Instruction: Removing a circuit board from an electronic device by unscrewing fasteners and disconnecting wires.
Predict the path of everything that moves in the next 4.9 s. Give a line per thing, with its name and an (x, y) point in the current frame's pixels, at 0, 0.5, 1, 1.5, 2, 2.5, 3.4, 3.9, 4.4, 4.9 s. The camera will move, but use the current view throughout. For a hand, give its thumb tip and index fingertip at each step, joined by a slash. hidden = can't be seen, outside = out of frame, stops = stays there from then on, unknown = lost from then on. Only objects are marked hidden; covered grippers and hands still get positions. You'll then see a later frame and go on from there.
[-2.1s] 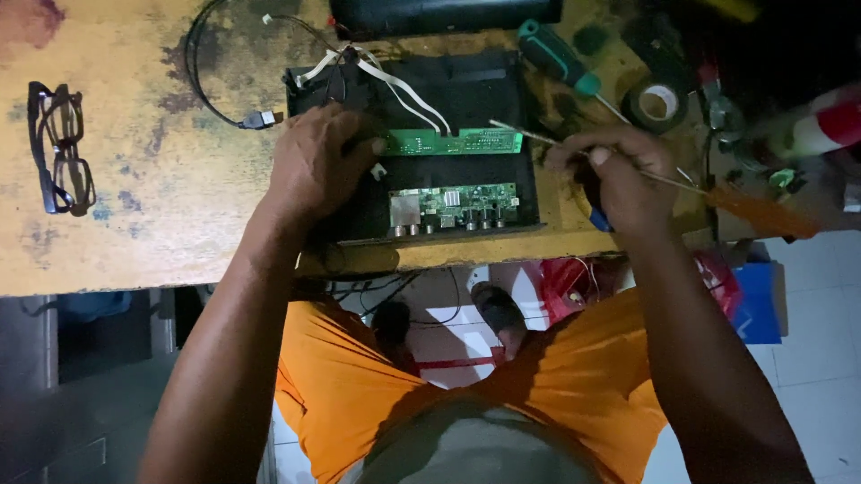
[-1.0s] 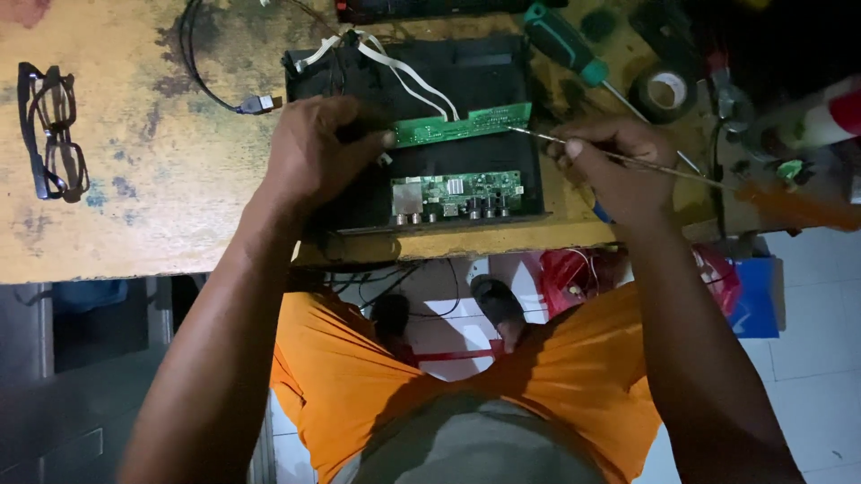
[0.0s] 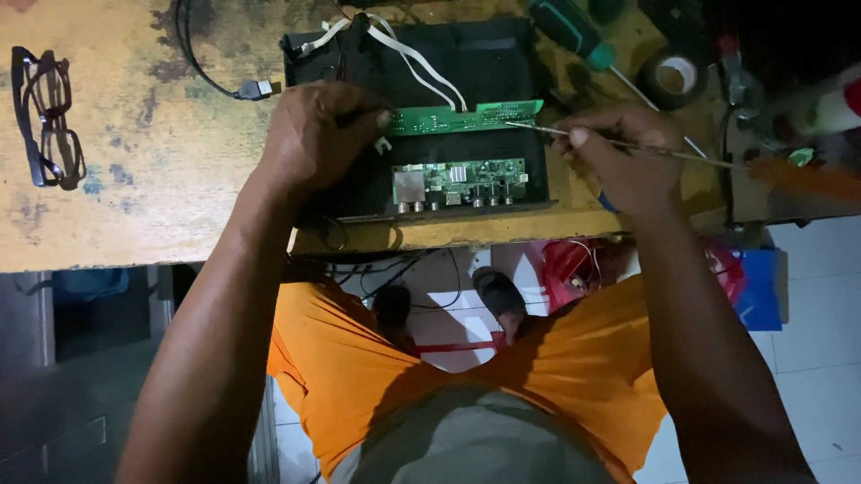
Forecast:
left hand: (382, 113)/(385, 113) (383, 113)/(378, 117) (389, 110)/(355, 129) (385, 108)/(376, 115) (383, 103)/(375, 111) (374, 114)/(373, 126) (390, 131)/(392, 119) (376, 115)/(384, 111) (370, 125)/(387, 111) (371, 116)/(373, 116)
right hand: (570, 131)/(564, 126) (575, 129)/(575, 131) (573, 127)/(570, 124) (568, 129)/(565, 125) (569, 128)/(566, 124) (569, 130)/(563, 126) (573, 131)/(573, 130) (587, 123)/(584, 122) (588, 119)/(577, 121) (579, 127)/(571, 122)

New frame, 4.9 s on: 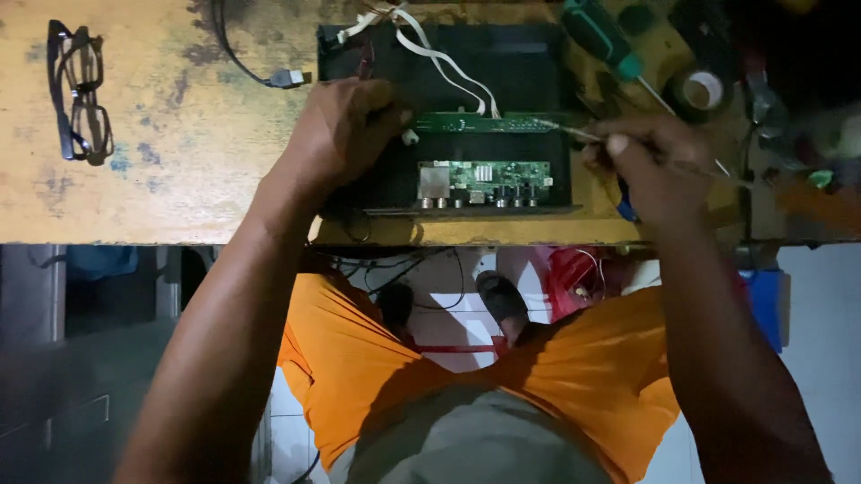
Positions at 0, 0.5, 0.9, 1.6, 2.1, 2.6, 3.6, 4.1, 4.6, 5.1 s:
long orange-handled screwdriver: (702, 171) (659, 207) (651, 214) (646, 212) (646, 210) (644, 209) (636, 211) (632, 206) (637, 203) (641, 203)
long narrow green circuit board: (490, 122) (482, 123) (482, 123) (482, 123) (482, 123) (482, 123) (483, 104) (480, 105) (478, 85) (473, 90)
black cable with white connector: (409, 137) (402, 138) (339, 89) (350, 92) stops
left hand: (402, 112)/(402, 112) (392, 157)/(394, 118) (339, 96)/(352, 53) (290, 162)/(294, 155) (335, 162)/(310, 180) (366, 173)/(372, 146) (391, 102)/(386, 98) (401, 99)/(384, 98) (398, 95)/(378, 110) (394, 86)/(377, 105)
right hand: (607, 135)/(599, 131) (540, 178)/(529, 168) (534, 174)/(524, 164) (537, 165)/(526, 157) (534, 166)/(525, 158) (535, 162)/(527, 153) (549, 143)/(544, 133) (554, 140)/(548, 131) (564, 128)/(557, 119) (563, 133)/(558, 125)

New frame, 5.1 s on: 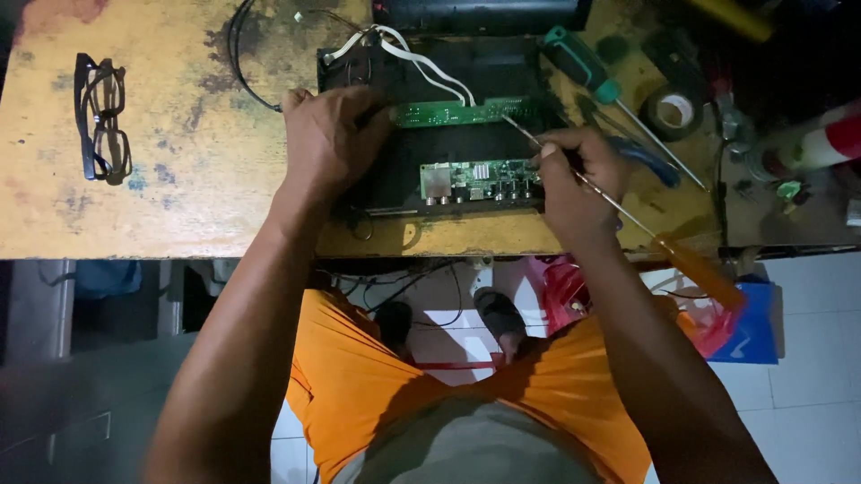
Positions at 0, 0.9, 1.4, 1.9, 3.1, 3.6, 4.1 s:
long orange-handled screwdriver: (623, 211) (631, 213) (632, 210) (618, 212) (636, 225) (641, 200) (629, 188)
long narrow green circuit board: (465, 112) (465, 120) (467, 121) (469, 121) (447, 118) stops
left hand: (394, 109)/(378, 126) (387, 110)/(383, 114) (395, 115)/(368, 134) (394, 119)/(382, 122) (417, 183)/(413, 155) (420, 187)/(415, 162) (428, 191)/(438, 157)
right hand: (549, 149)/(544, 142) (561, 147)/(556, 144) (561, 150)/(555, 147) (540, 157)/(538, 154) (526, 180)/(522, 170) (512, 173)/(508, 163) (511, 160)/(510, 149)

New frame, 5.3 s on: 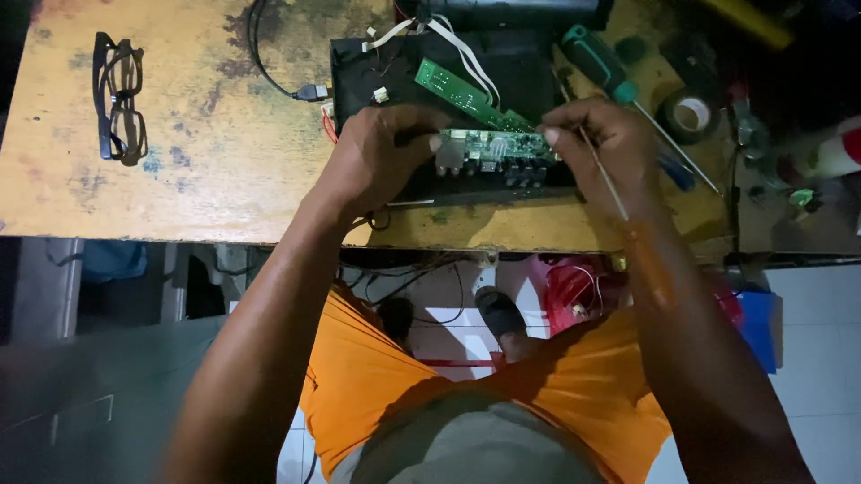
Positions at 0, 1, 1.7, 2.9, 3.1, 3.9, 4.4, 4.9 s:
long orange-handled screwdriver: (615, 198) (597, 181) (592, 165) (541, 161) (565, 159) (516, 157) (531, 149) (547, 97)
green circuit board with metal ports: (495, 152) (492, 144) (492, 144) (490, 123) (493, 124) (480, 134) (491, 138) (500, 142)
left hand: (435, 141)/(448, 123) (417, 150)/(448, 119) (421, 130)/(438, 126) (439, 138)/(432, 115) (437, 140)/(435, 125) (426, 153)/(442, 86) (438, 168)/(440, 94) (458, 157)/(459, 122)
right hand: (547, 132)/(546, 121) (543, 115)/(539, 103) (542, 114)/(540, 103) (555, 107)/(555, 88) (567, 105)/(567, 86) (544, 130)/(540, 109) (555, 130)/(548, 105) (557, 109)/(557, 101)

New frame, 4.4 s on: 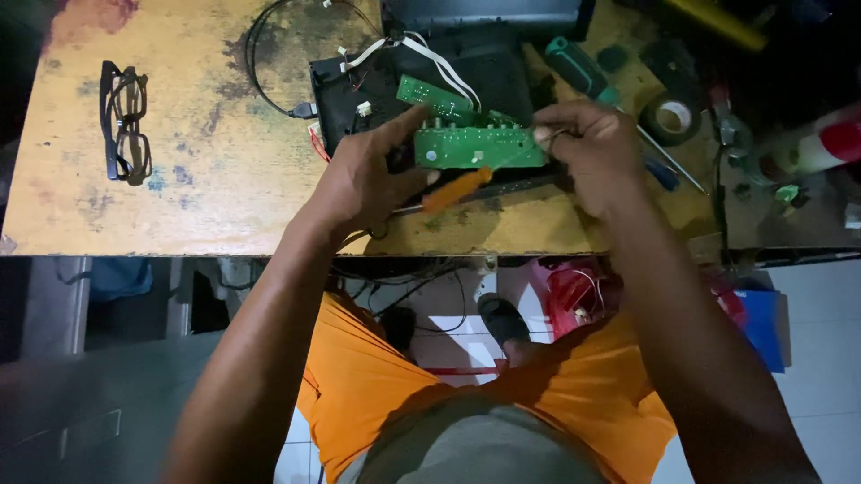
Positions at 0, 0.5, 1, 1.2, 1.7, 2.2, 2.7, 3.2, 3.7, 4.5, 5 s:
long orange-handled screwdriver: (518, 156) (530, 105) (623, 67) (722, 68) (677, 65) (635, 60) (619, 66) (621, 70) (614, 112) (621, 123) (645, 101)
left hand: (428, 177)/(426, 107) (446, 166)/(446, 133) (437, 167)/(406, 171) (443, 169)/(430, 151) (432, 174)/(418, 157) (436, 171)/(416, 162) (439, 177)/(423, 150) (420, 158)/(432, 144) (421, 157)/(437, 143) (428, 166)/(443, 138) (432, 160)/(429, 164)
right hand: (540, 136)/(532, 113) (540, 117)/(541, 108) (586, 81)/(555, 90) (616, 69)/(615, 129) (564, 117)/(572, 99) (520, 122)/(529, 117) (513, 115)/(520, 111) (502, 121)/(511, 117) (476, 152)/(480, 146) (475, 157)/(481, 154) (526, 127)/(531, 122)

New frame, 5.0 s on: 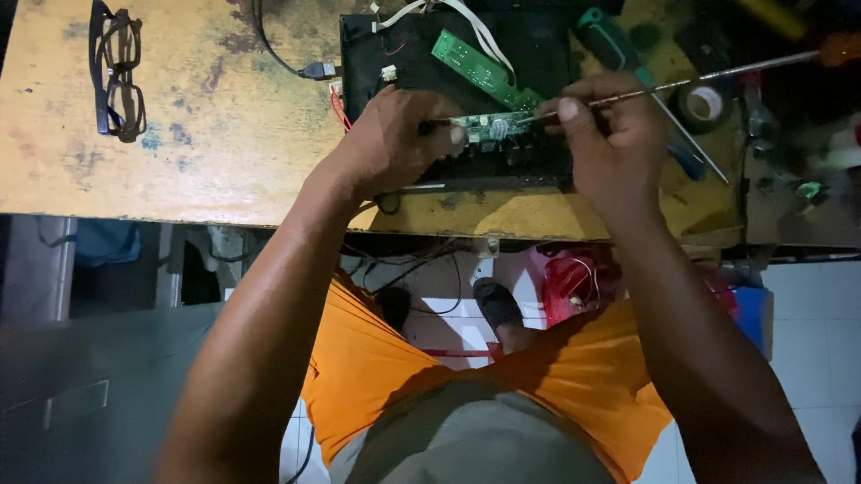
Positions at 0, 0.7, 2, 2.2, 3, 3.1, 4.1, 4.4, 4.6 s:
long orange-handled screwdriver: (700, 78) (694, 78) (699, 85) (701, 86) (709, 74) (711, 71) (724, 105) (711, 115) (708, 103)
left hand: (457, 132)/(452, 137) (437, 115)/(465, 103) (496, 149)/(497, 106) (499, 159)/(495, 107) (471, 140)/(487, 94) (460, 140)/(475, 107) (466, 110)/(469, 110) (463, 111)/(446, 137) (462, 117)/(464, 110)
right hand: (564, 101)/(569, 95) (550, 107)/(558, 103) (551, 111)/(556, 104) (552, 111)/(556, 105) (556, 108)/(562, 101) (557, 106)/(564, 99) (585, 121)/(578, 107) (569, 137)/(554, 128) (569, 130)/(554, 127)

